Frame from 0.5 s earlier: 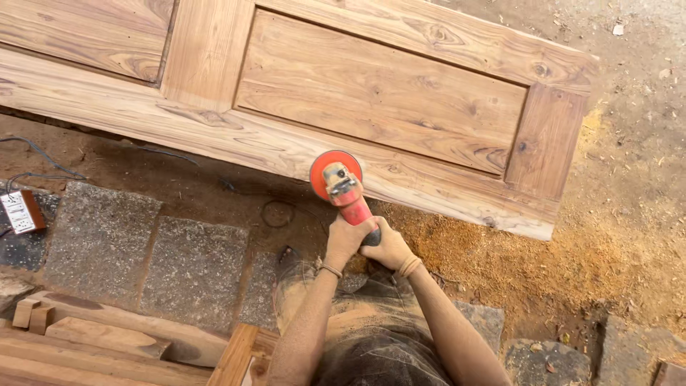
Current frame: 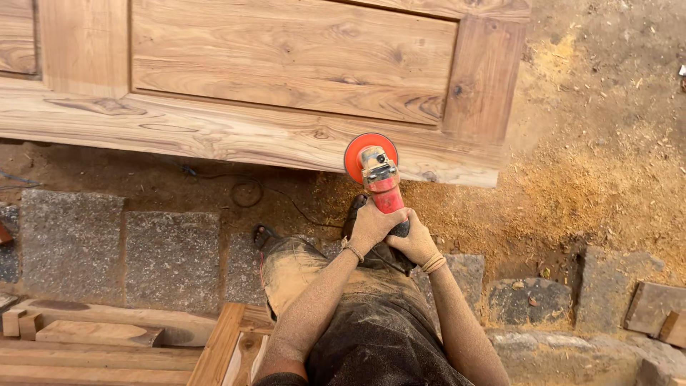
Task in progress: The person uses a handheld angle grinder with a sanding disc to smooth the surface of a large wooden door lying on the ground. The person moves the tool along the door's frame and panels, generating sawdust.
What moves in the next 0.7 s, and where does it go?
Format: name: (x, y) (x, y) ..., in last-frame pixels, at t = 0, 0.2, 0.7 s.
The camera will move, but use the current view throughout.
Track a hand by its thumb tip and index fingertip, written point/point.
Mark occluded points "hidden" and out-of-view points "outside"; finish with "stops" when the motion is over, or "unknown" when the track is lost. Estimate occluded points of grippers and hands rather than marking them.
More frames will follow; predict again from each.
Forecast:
red angle grinder with sanding disc: (381, 180) (418, 186) (494, 195)
left hand: (407, 213)/(383, 203) (439, 220)/(414, 207) (500, 234)/(474, 218)
right hand: (387, 237)/(399, 214) (416, 241)/(429, 221) (468, 239)/(475, 226)

